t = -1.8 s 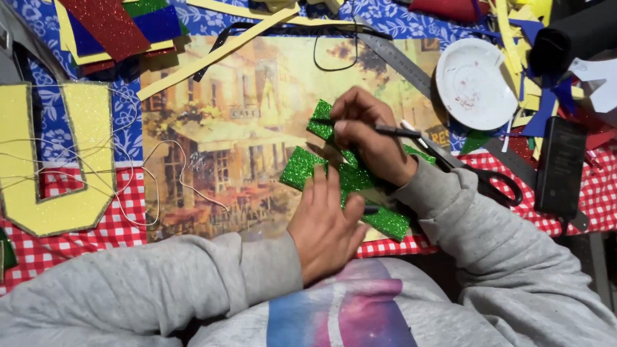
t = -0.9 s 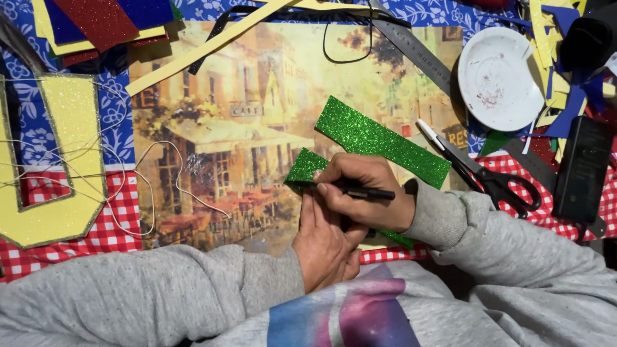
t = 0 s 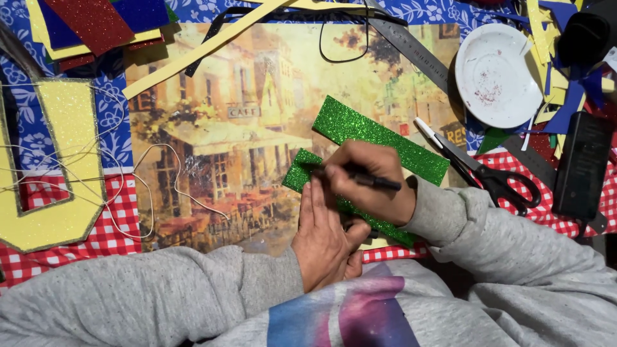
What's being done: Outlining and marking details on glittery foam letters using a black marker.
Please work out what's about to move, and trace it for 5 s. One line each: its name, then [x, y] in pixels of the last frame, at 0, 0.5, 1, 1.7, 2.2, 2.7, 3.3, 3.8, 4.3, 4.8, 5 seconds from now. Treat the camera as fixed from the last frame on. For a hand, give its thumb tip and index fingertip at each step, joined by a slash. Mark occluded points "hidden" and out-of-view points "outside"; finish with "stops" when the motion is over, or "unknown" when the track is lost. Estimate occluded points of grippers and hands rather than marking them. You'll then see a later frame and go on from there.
green glitter foam letter W: [361, 166] [360, 166] [361, 168] [360, 170] [360, 169] [359, 167] [359, 169] [351, 168] [319, 125] [314, 127] [312, 129]
black marker: [352, 176] [347, 186] [355, 168] [352, 170] [352, 174] [345, 186] [349, 180] [389, 121] [398, 155] [393, 163] [367, 178]
black marker cap: [367, 240] [371, 234] [372, 236] [371, 237] [372, 236] [371, 235] [371, 236] [348, 196] [320, 145] [291, 127] [282, 118]
left hand: [353, 253]/[351, 228] [355, 252]/[350, 229] [353, 248]/[351, 227] [351, 251]/[348, 230] [352, 251]/[351, 229] [351, 251]/[352, 229] [352, 249]/[353, 225] [350, 237]/[349, 209] [301, 176]/[298, 142] [268, 151]/[272, 128] [282, 145]/[281, 118]
right hand: [328, 180]/[328, 175] [330, 176]/[332, 173] [331, 173]/[333, 170] [328, 175]/[330, 171] [329, 179]/[332, 175] [324, 189]/[329, 184] [326, 185]/[329, 182] [377, 121]/[375, 118] [376, 172]/[388, 137] [375, 166]/[368, 146] [354, 190]/[348, 176]

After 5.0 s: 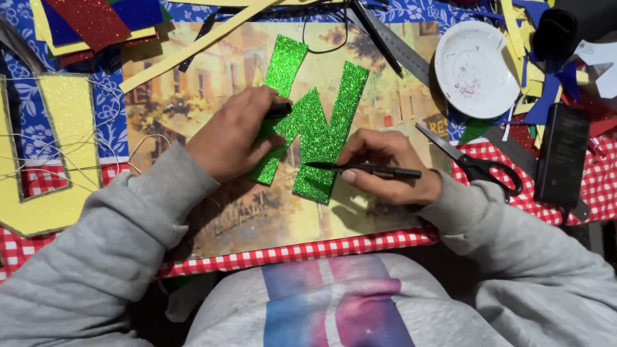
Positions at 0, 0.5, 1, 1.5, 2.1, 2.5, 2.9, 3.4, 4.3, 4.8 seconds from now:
black marker: [363, 170] [355, 193] [354, 195] [352, 196] [351, 202] [355, 191] [352, 200] [352, 196] [356, 187] [366, 180]
right hand: [350, 182]/[345, 167] [338, 195]/[339, 187] [338, 194]/[337, 184] [336, 193]/[338, 186] [334, 206]/[338, 198] [336, 199]/[339, 191] [334, 202]/[339, 196] [335, 198]/[339, 191] [336, 192]/[340, 183] [343, 183]/[348, 178]

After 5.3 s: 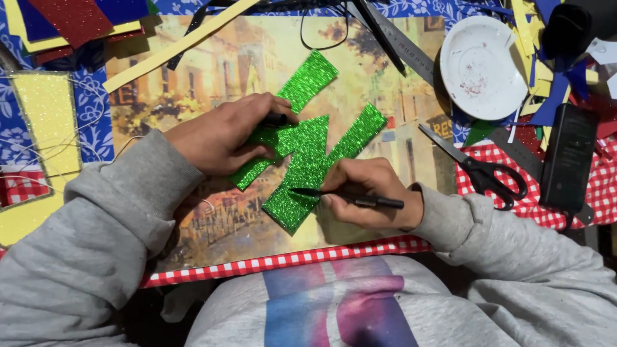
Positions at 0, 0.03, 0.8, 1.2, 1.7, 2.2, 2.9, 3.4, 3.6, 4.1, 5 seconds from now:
black marker: [348, 198] [348, 196] [349, 186] [344, 192] [346, 187] [347, 180] [348, 175] [346, 180] [345, 184] [351, 169] [352, 167]
right hand: [331, 197]/[337, 189] [330, 197]/[336, 188] [325, 194]/[333, 188] [327, 186]/[335, 181] [329, 180]/[336, 175] [330, 177]/[336, 172] [326, 188]/[331, 182] [325, 191]/[330, 184] [325, 191]/[332, 184] [328, 176]/[335, 170] [331, 167]/[340, 166]

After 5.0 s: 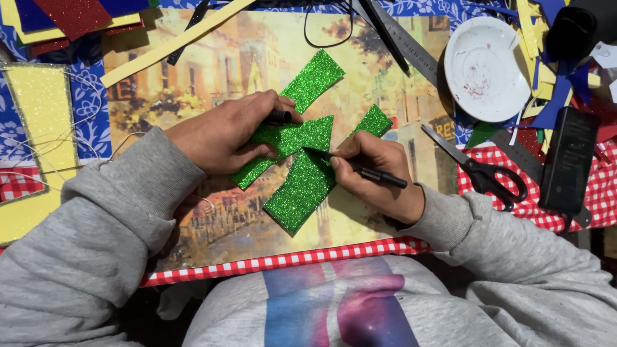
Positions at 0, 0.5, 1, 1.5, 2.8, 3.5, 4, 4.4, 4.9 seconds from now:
green glitter foam letter W: [310, 138] [310, 138] [311, 139] [309, 140] [309, 139] [301, 113] [313, 124] stops
black marker: [356, 168] [353, 169] [350, 183] [346, 194] [361, 184] [394, 141] [365, 170] stops
black marker cap: [280, 117] [278, 116] [280, 116] [279, 118] [277, 115] [278, 126] [289, 141] [286, 138] [285, 137]
left hand: [274, 156]/[293, 118] [274, 155]/[293, 118] [273, 154]/[294, 116] [274, 155]/[292, 117] [273, 155]/[292, 117] [277, 171]/[280, 114] [284, 185]/[292, 127] stops
right hand: [334, 168]/[344, 166] [333, 166]/[342, 165] [332, 180]/[339, 176] [325, 195]/[333, 188] [338, 191]/[341, 185] [384, 133]/[381, 126] [351, 164]/[356, 158] stops

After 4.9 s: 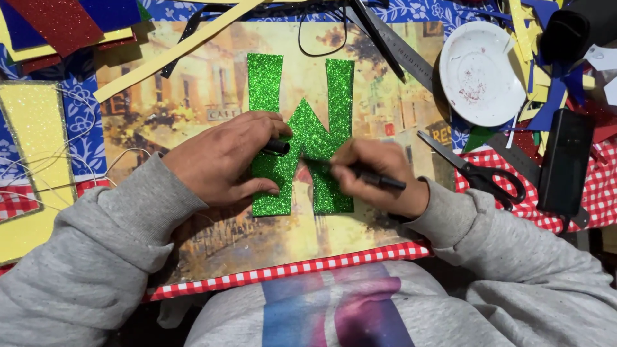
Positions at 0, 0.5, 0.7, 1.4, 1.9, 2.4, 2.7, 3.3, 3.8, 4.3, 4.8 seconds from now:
black marker: [355, 173] [353, 176] [354, 173] [355, 171] [353, 171] [347, 187] [343, 194] [345, 191] [360, 170] [347, 182] [348, 181]
left hand: [277, 193]/[284, 136] [276, 194]/[284, 134] [276, 193]/[285, 133] [275, 192]/[285, 133] [275, 192]/[284, 133] [275, 193]/[285, 133] [275, 194]/[284, 134] [275, 193]/[283, 135] [274, 181]/[287, 124] [272, 193]/[279, 122] [271, 192]/[278, 120]
right hand: [339, 173]/[344, 165] [338, 178]/[342, 171] [337, 183]/[339, 175] [336, 179]/[340, 172] [337, 170]/[341, 163] [332, 186]/[337, 180] [330, 194]/[334, 184] [332, 193]/[334, 183] [345, 170]/[346, 165] [332, 189]/[328, 179] [331, 194]/[327, 184]

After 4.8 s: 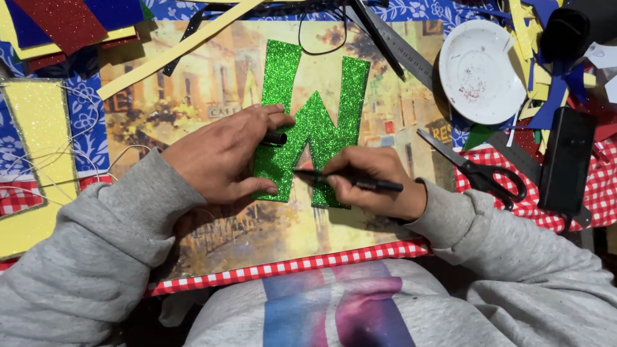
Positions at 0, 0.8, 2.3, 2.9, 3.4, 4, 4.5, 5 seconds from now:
green glitter foam letter W: [312, 123] [311, 122] [310, 123] [311, 123] [312, 122] [291, 119] [270, 179] [280, 185]
black marker: [349, 179] [344, 198] [345, 195] [344, 198] [343, 204] [414, 131] [413, 130] [375, 159]
black marker cap: [275, 138] [273, 138] [273, 138] [274, 138] [273, 138] [266, 127] [325, 238] [333, 252]
left hand: [272, 190]/[280, 118] [271, 190]/[281, 117] [272, 191]/[282, 119] [271, 191]/[281, 120] [271, 191]/[282, 119] [281, 164]/[263, 133] [303, 238]/[306, 222] [313, 250]/[319, 229]
right hand: [332, 192]/[328, 182] [332, 200]/[325, 188] [332, 192]/[328, 181] [329, 206]/[324, 197] [332, 207]/[327, 197] [404, 118]/[405, 111] [401, 118]/[402, 110] [356, 156]/[359, 155]

